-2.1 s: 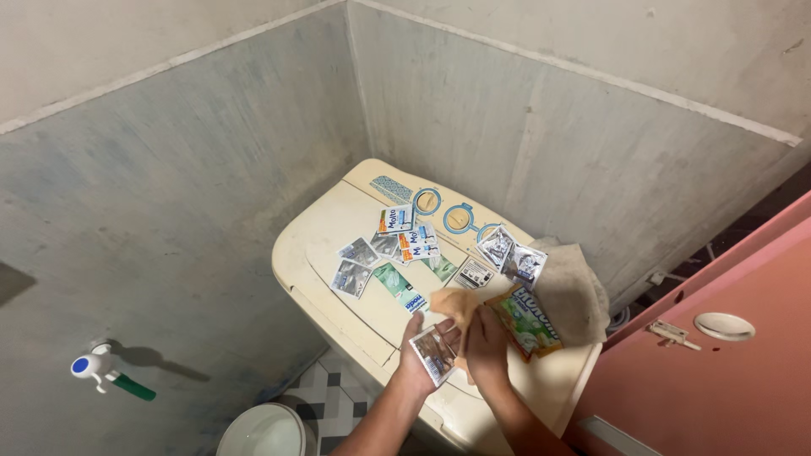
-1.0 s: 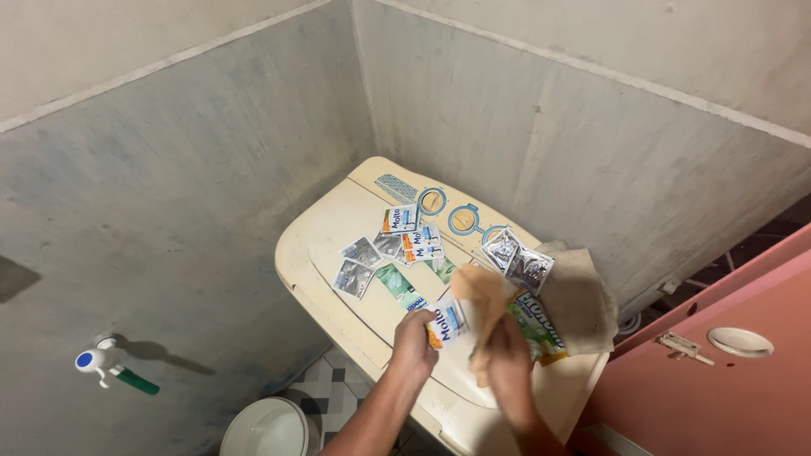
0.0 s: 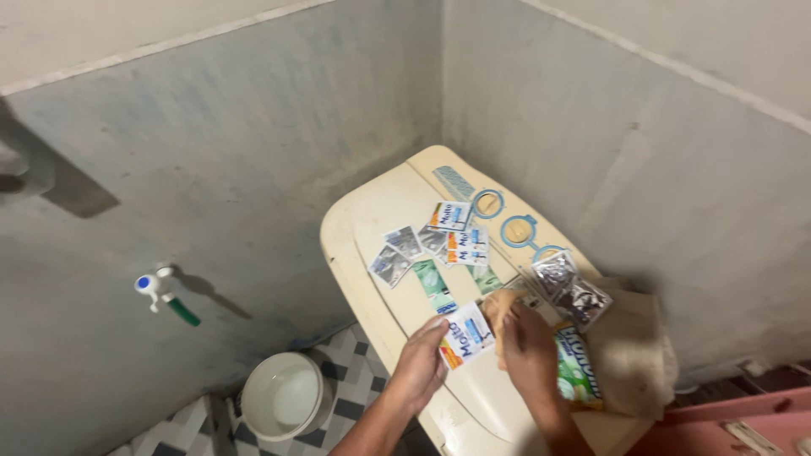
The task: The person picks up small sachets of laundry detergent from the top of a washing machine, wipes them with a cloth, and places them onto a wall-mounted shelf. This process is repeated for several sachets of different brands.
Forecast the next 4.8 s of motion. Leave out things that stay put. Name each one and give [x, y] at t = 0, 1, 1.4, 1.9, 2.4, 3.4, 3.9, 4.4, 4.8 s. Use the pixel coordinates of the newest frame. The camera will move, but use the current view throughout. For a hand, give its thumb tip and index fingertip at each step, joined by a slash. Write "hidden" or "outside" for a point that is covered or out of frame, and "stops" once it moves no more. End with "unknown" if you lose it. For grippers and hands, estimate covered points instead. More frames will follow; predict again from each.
white and silver Molto sachet: [465, 334] outside outside outside hidden hidden hidden hidden hidden
left hand: [444, 321]/[461, 316] outside outside outside unknown
right hand: [509, 316]/[510, 312] outside outside outside outside unknown

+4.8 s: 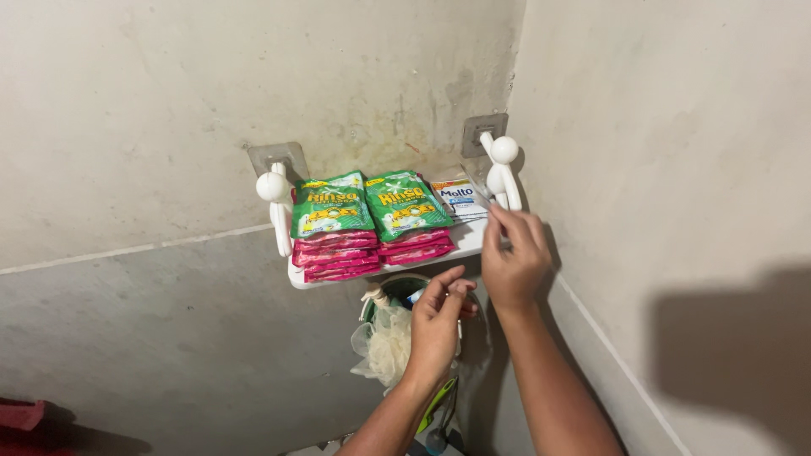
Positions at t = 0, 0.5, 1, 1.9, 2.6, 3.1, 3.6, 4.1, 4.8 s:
left hand: [460, 287]/[464, 270] [457, 296]/[462, 277] [434, 307]/[441, 289] outside outside unknown
right hand: [494, 216]/[495, 208] [487, 213]/[477, 205] [490, 286]/[484, 267] outside/[159, 454] outside outside unknown

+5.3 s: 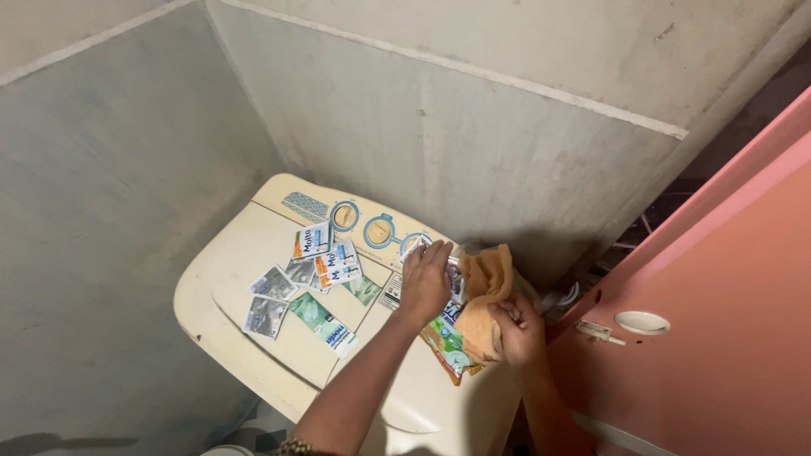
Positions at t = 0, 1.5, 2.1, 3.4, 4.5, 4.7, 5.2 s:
orange wiping cloth: [483, 304] [433, 319] [392, 324] [358, 418] [367, 299] [377, 316] [369, 366]
white and silver Molto sachet: [452, 279] [413, 328] hidden [377, 378] [374, 333] [348, 318] [312, 347]
left hand: [441, 273]/[448, 244] [398, 313]/[401, 315] [373, 328]/[406, 318] [338, 310]/[354, 304] [367, 327]/[384, 311] [350, 321]/[368, 307] [292, 342]/[307, 326]
right hand: [494, 305]/[494, 294] [451, 306]/[429, 304] [395, 342]/[403, 314] [361, 391]/[362, 353] [377, 332]/[372, 303] [361, 365]/[353, 332] [370, 362]/[370, 338]

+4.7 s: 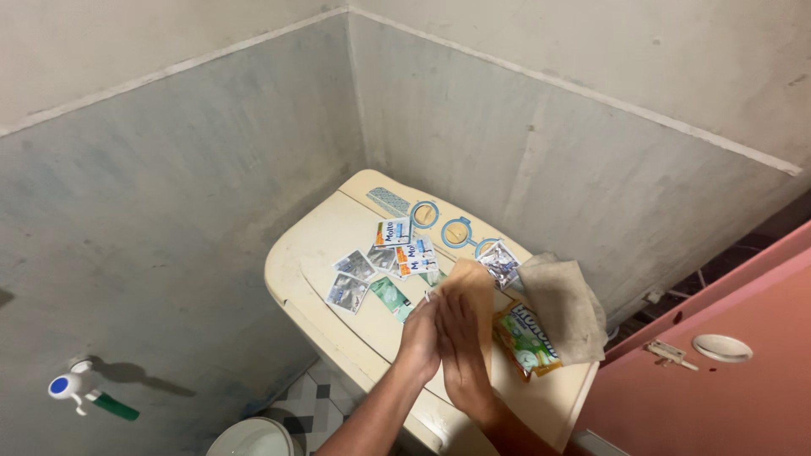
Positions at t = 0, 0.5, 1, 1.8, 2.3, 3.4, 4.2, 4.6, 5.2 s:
orange wiping cloth: [473, 294] [454, 342] [383, 393] stops
white and silver Molto sachet: [430, 299] [399, 319] [362, 325] outside outside hidden hidden hidden hidden
left hand: [434, 302]/[449, 292] [384, 310]/[396, 299] [324, 330]/[338, 320] outside outside unknown
right hand: [451, 338]/[447, 306] [452, 340]/[453, 318] [376, 327]/[369, 324] outside outside unknown

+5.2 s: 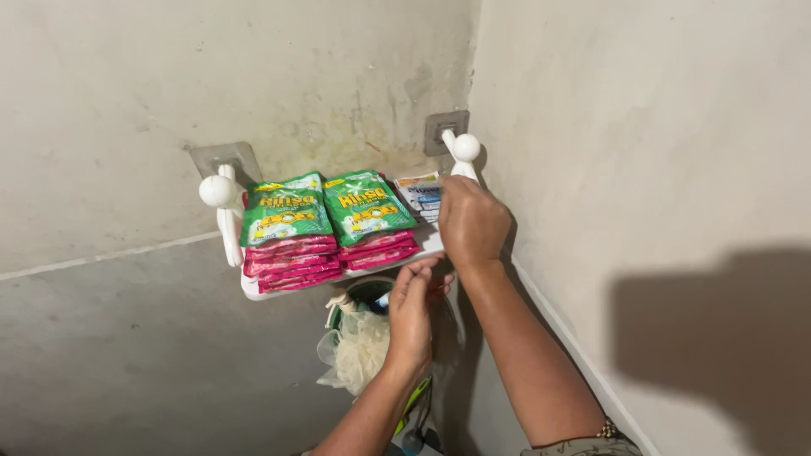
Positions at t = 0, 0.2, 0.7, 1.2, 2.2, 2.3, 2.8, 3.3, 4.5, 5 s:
white and silver Molto sachet: [422, 196] [413, 178] [414, 179] [414, 179] hidden hidden hidden hidden hidden hidden
left hand: [424, 269]/[437, 260] [422, 261]/[437, 252] [392, 290]/[406, 281] [229, 412]/[247, 394] outside outside unknown
right hand: [449, 185]/[443, 176] [435, 195]/[423, 186] [456, 219]/[442, 197] [297, 363]/[282, 346] outside outside unknown

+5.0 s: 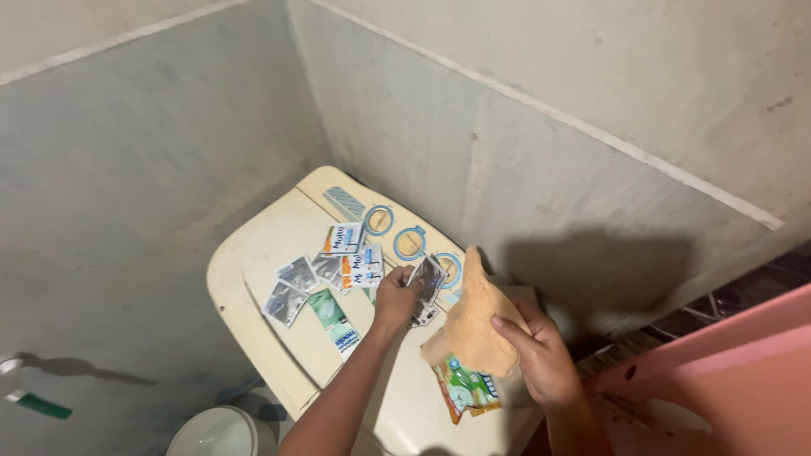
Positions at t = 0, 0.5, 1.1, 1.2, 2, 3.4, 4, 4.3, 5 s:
orange wiping cloth: [478, 323] [406, 354] [385, 319] [371, 317] [379, 317] [335, 323] [340, 309] [332, 326] [327, 353]
white and silver Molto sachet: [426, 280] [356, 307] [334, 335] [339, 338] [342, 354] hidden [323, 363] [309, 363] [317, 399]
left hand: [419, 282]/[420, 277] [351, 304]/[355, 300] [327, 326]/[345, 315] [330, 325]/[349, 317] [336, 338]/[360, 332] [311, 330]/[363, 314] [309, 337]/[358, 320] [300, 340]/[348, 325] [315, 372]/[338, 368]
right hand: [498, 322]/[487, 304] [419, 365]/[416, 336] [391, 341]/[399, 329] [378, 343]/[382, 327] [391, 339]/[391, 330] [352, 375]/[359, 333] [348, 363]/[364, 321] [340, 380]/[352, 336] [348, 363]/[354, 350]

